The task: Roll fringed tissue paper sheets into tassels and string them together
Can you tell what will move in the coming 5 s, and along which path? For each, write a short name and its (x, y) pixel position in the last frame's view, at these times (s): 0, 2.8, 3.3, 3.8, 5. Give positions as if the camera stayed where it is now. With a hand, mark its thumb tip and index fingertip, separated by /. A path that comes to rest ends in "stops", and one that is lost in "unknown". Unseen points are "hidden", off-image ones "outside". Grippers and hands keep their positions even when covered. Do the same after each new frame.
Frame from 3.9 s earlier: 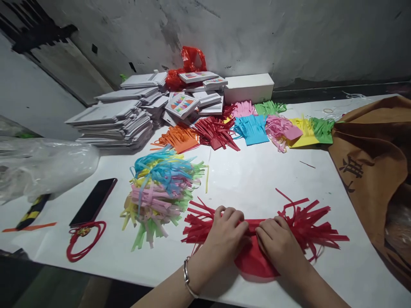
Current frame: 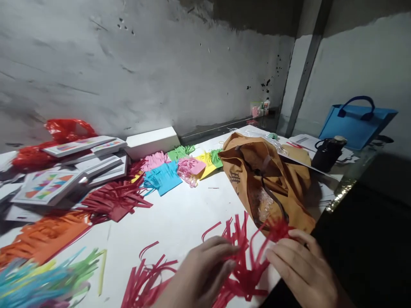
red fringed tissue sheet: (256, 252) (228, 294) outside outside outside
red fringed tissue sheet: (164, 289) (164, 289) (164, 289) (164, 289) (178, 306)
left hand: (229, 264)/(242, 257) (214, 303)/(216, 300) outside unknown

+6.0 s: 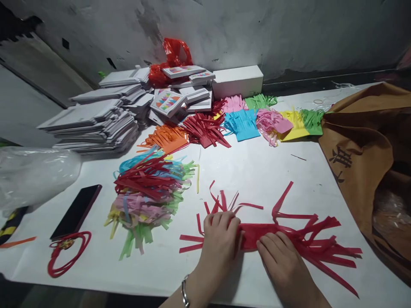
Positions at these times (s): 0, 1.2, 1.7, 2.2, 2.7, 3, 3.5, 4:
red fringed tissue sheet: (253, 236) (247, 237) (248, 241) (245, 239) (241, 241) (249, 239) (250, 239) (265, 253)
left hand: (238, 230)/(241, 228) (239, 239)/(240, 237) (233, 242)/(235, 248) (230, 237)/(237, 239) (237, 239)/(240, 244) (234, 238)/(238, 244) (238, 240)/(243, 247) (263, 248)/(263, 255)
right hand: (270, 252)/(256, 245) (258, 244)/(250, 248) (268, 238)/(261, 240) (261, 235)/(254, 237) (251, 238)/(247, 249) (268, 233)/(263, 240) (265, 235)/(256, 242) (283, 260)/(265, 251)

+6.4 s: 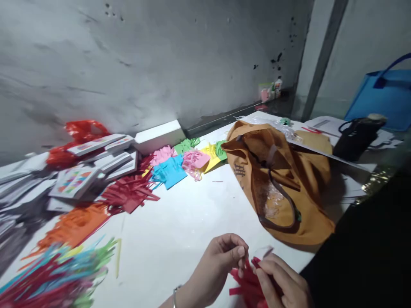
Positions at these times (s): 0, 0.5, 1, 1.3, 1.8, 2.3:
red fringed tissue sheet: (250, 281) (209, 307) outside outside outside (206, 307)
left hand: (249, 249)/(246, 254) (201, 283)/(208, 287) (192, 299)/(201, 305) (196, 305)/(205, 306) (197, 306)/outside (197, 305)/(202, 305)
right hand: (256, 272)/(249, 282) (218, 289)/(214, 307) (211, 299)/outside (215, 298)/outside (212, 303)/outside (212, 305)/outside

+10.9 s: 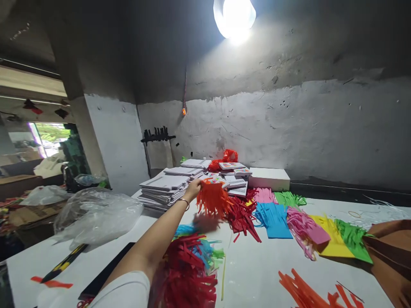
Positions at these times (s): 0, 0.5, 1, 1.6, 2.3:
stack of orange fringed tissue: (213, 197) (215, 209) stops
left hand: (210, 185)/(210, 181) outside outside outside outside

